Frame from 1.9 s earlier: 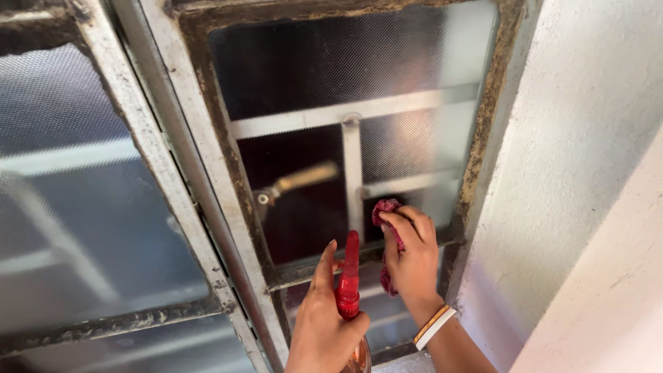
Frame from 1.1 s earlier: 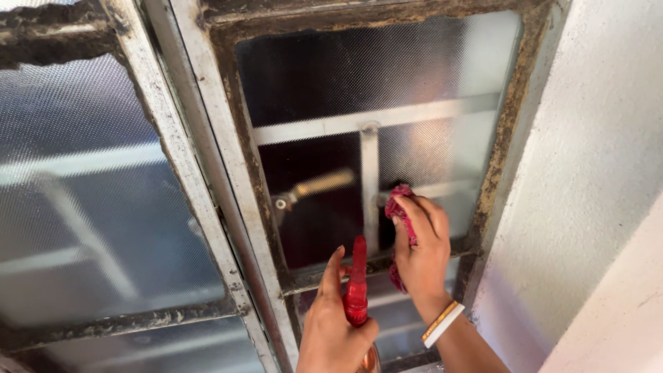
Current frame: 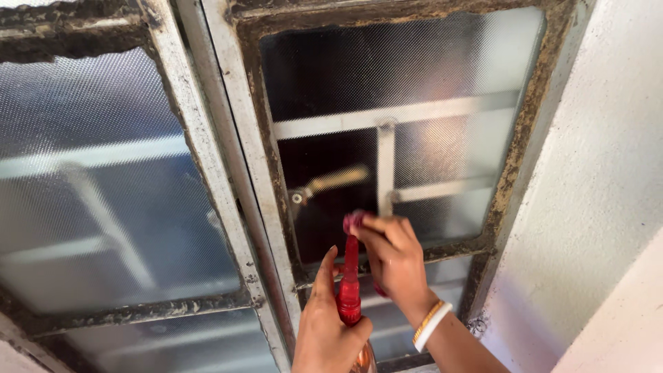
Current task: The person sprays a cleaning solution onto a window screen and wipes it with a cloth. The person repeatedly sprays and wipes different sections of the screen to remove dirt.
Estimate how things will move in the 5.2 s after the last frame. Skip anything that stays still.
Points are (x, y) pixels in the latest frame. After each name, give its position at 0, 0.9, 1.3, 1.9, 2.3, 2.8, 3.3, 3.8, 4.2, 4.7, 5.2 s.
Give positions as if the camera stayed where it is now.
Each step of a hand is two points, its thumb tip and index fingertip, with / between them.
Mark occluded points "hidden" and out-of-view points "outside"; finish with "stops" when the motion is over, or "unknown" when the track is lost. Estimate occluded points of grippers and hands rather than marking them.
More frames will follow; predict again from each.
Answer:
spray bottle with red nozzle: (349, 306) (349, 311) (356, 309) (405, 278) (395, 279) (380, 294) (380, 293) (376, 298) (369, 299) (368, 298) (372, 294)
dark pink cloth: (357, 226) (440, 213) (379, 212) (409, 196) (468, 173) (455, 164) (406, 163) (433, 147) (495, 135) (444, 118) (426, 102)
left hand: (358, 319)/(329, 245) (358, 330)/(328, 251) (364, 326)/(334, 248) (411, 296)/(375, 215) (408, 298)/(368, 212) (389, 310)/(354, 227) (392, 309)/(353, 227) (383, 312)/(350, 228) (378, 313)/(343, 234) (376, 314)/(344, 234) (383, 313)/(348, 232)
right hand: (367, 241)/(357, 227) (433, 209)/(437, 196) (387, 222)/(381, 208) (393, 233)/(406, 204) (471, 187)/(463, 157) (452, 174)/(456, 153) (416, 191)/(401, 160) (439, 176)/(426, 139) (496, 158)/(490, 114) (452, 138)/(443, 109) (425, 122)/(419, 83)

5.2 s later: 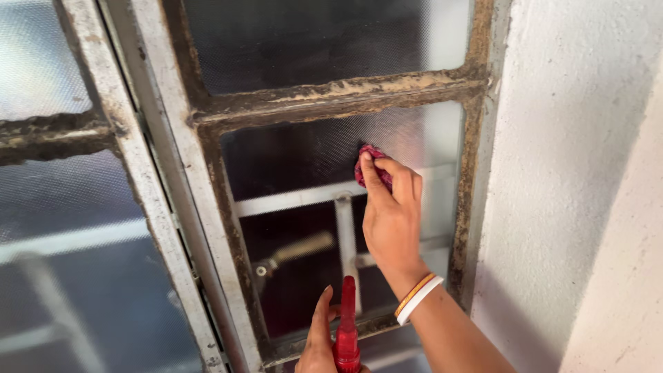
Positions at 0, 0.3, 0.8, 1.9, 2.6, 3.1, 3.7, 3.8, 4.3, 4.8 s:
spray bottle with red nozzle: (347, 347) (347, 352) (340, 352) outside outside outside outside outside outside outside
dark pink cloth: (372, 170) (434, 154) (412, 138) (316, 137) (230, 195) (261, 176) (353, 134) (308, 125) (333, 168) (394, 145)
left hand: (360, 367)/(321, 286) (360, 357)/(319, 286) (357, 363)/(315, 287) outside/(269, 309) outside/(243, 316) outside/(248, 317) outside/(249, 324) (279, 369)/(249, 325) (294, 365)/(266, 316) (292, 365)/(259, 316)
right hand: (373, 185)/(363, 156) (439, 167)/(427, 132) (423, 149)/(408, 119) (320, 167)/(320, 126) (253, 231)/(227, 199) (294, 204)/(259, 175) (365, 182)/(349, 125) (329, 183)/(302, 125) (360, 174)/(325, 130) (407, 173)/(397, 122)

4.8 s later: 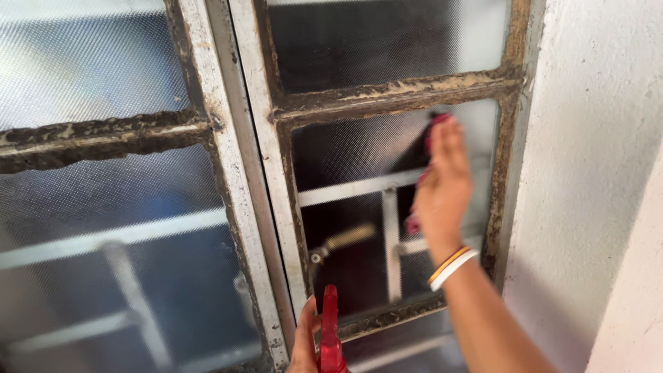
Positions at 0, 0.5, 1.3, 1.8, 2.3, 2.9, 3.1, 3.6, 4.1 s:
spray bottle with red nozzle: (330, 353) (321, 353) (323, 358) (320, 351) (319, 349) (320, 352) (322, 350) (334, 347) (343, 346)
dark pink cloth: (433, 140) (302, 188) (355, 203) (305, 217) (304, 250) (308, 252) (313, 251) (324, 251) (339, 252)
left hand: (338, 342)/(304, 300) (331, 348)/(294, 301) (338, 358)/(295, 300) (330, 361)/(289, 286) (331, 359)/(290, 286) (329, 361)/(293, 291) (333, 361)/(293, 291) (346, 357)/(306, 288) (355, 360)/(310, 291)
right hand: (444, 164)/(438, 119) (331, 219)/(307, 187) (368, 233)/(355, 200) (339, 242)/(308, 216) (335, 271)/(309, 251) (343, 274)/(314, 252) (346, 312)/(324, 295) (353, 269)/(327, 252) (358, 265)/(339, 249)

